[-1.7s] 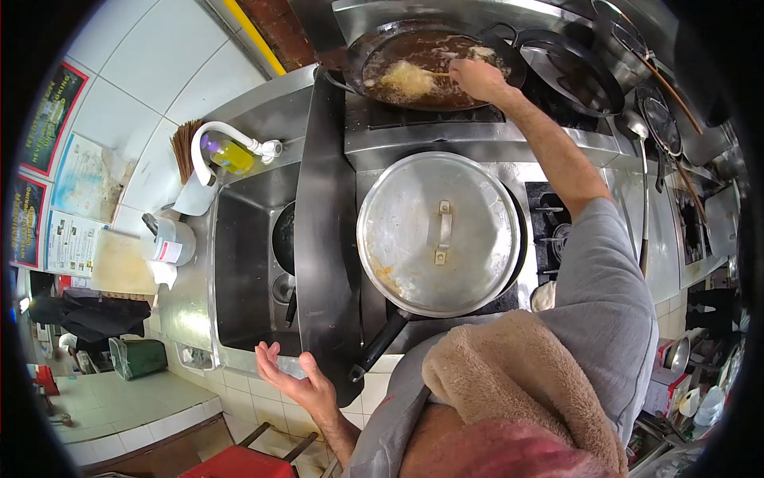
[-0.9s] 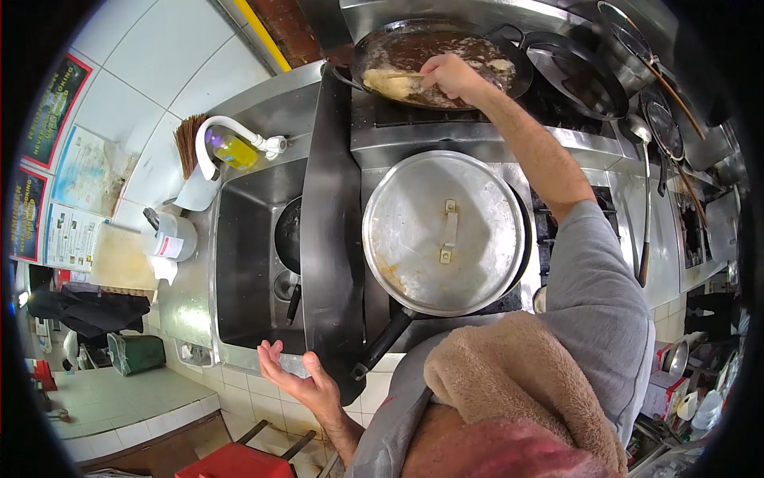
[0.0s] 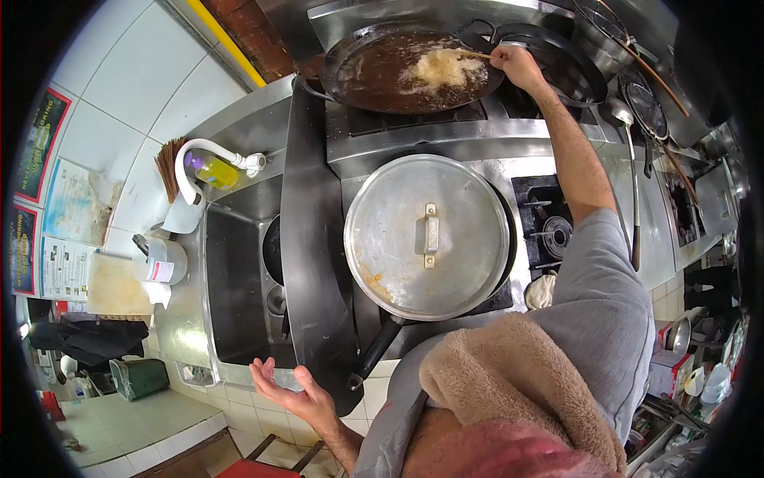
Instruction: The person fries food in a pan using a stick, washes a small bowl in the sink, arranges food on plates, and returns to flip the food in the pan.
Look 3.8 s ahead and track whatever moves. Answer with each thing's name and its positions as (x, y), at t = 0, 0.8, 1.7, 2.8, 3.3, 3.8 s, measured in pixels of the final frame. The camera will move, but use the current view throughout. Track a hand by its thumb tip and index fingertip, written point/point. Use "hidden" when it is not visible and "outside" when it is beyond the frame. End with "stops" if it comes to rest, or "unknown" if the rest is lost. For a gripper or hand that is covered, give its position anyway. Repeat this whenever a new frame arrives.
battered food on a wooden stick: (446, 65) (468, 75) (422, 64) (419, 49) (441, 38) (436, 49)
right hand: (492, 61)/(492, 59) (522, 55)/(522, 52) (466, 68)/(465, 65) (464, 46)/(461, 42) (479, 41)/(478, 39) (465, 38)/(462, 39)

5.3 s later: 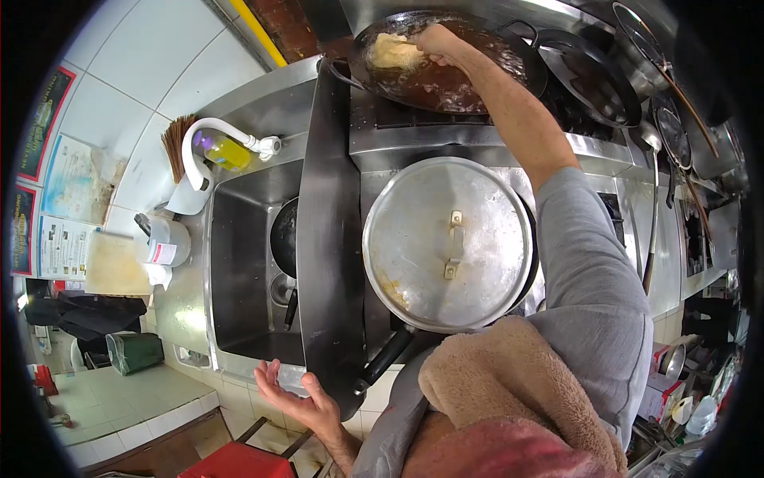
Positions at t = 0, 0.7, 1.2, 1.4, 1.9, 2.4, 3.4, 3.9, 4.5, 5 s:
battered food on a wooden stick: (398, 51) (430, 84) (443, 97) (442, 89) (452, 89) (435, 86) (421, 63) (432, 47) (428, 34) (458, 33)
left hand: (305, 373)/(254, 370) (309, 377)/(256, 370) (311, 381)/(257, 371) (312, 383)/(258, 371) (343, 358)/(277, 333) (366, 342)/(308, 289) (357, 341)/(316, 300) (351, 312)/(292, 278) stops
right hand: (420, 41)/(424, 50) (465, 85)/(459, 86) (478, 101)/(474, 98) (490, 93)/(488, 91) (481, 104)/(477, 91) (475, 88)/(471, 83) (462, 68)/(460, 66) (475, 55)/(473, 53) (458, 41)/(455, 38) (500, 42)/(493, 35)

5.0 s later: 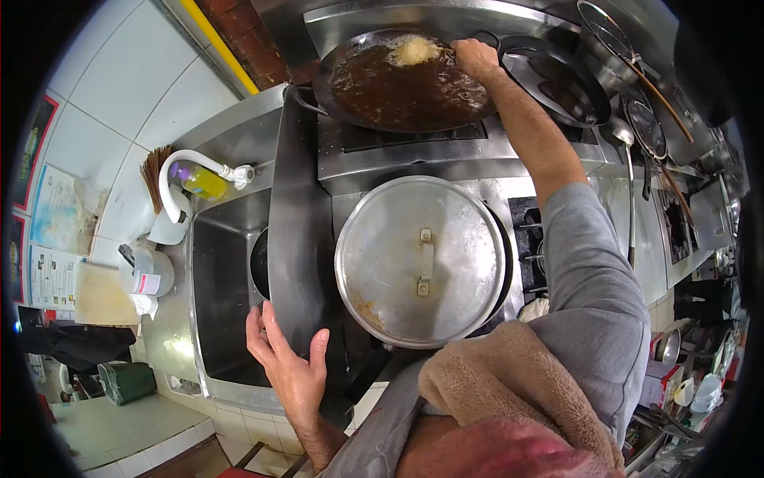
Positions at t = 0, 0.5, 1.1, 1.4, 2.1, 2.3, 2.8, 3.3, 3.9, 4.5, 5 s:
battered food on a wooden stick: (419, 50) (460, 62) (454, 83) (445, 83) (424, 108) (412, 102) (389, 91) (361, 101) (376, 99) (386, 95) (415, 109)
right hand: (460, 55)/(453, 48) (508, 57)/(505, 56) (483, 61)/(478, 60) (487, 78)/(480, 76) (489, 98)/(487, 97) (480, 91)/(477, 87) (432, 92)/(426, 88) (416, 109)/(404, 99) (424, 94)/(423, 89) (418, 91)/(413, 87) (466, 108)/(462, 107)

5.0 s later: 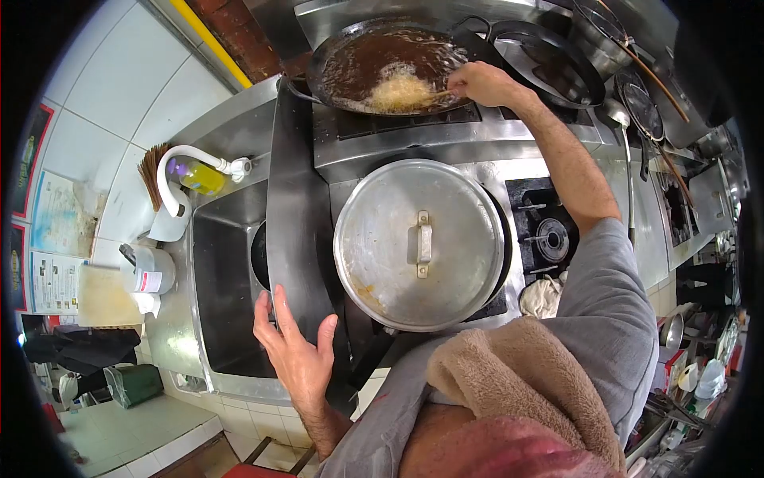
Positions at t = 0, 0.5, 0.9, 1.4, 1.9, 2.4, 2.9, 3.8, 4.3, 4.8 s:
battered food on a wooden stick: (407, 93) (452, 80) (460, 59) (435, 37) (382, 39) (348, 67) (364, 73) (404, 101) (418, 85) (386, 101)
right hand: (458, 90)/(455, 89) (510, 75)/(507, 75) (506, 56)/(503, 55) (467, 41)/(468, 37) (406, 44)/(409, 43) (373, 66)/(379, 66) (396, 71)/(394, 68) (447, 85)/(448, 88) (451, 86)/(447, 83) (430, 100)/(428, 100)

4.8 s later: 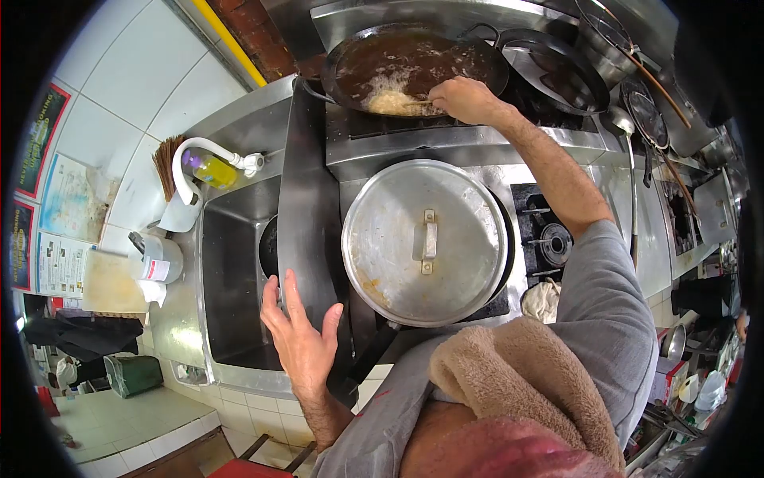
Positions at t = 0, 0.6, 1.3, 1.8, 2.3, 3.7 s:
battered food on a wooden stick: (396, 103) (383, 102) (390, 98) (424, 78) (446, 57) (443, 106)
left hand: (335, 310)/(289, 273) (335, 310)/(289, 273) (334, 310)/(288, 272) (335, 309)/(289, 272) (337, 306)/(289, 269) (367, 331)/(299, 294)
right hand: (439, 103)/(437, 103) (436, 105)/(431, 103) (450, 88)/(448, 92) (470, 71)/(467, 72) (478, 55)/(476, 53) (467, 103)/(460, 93)

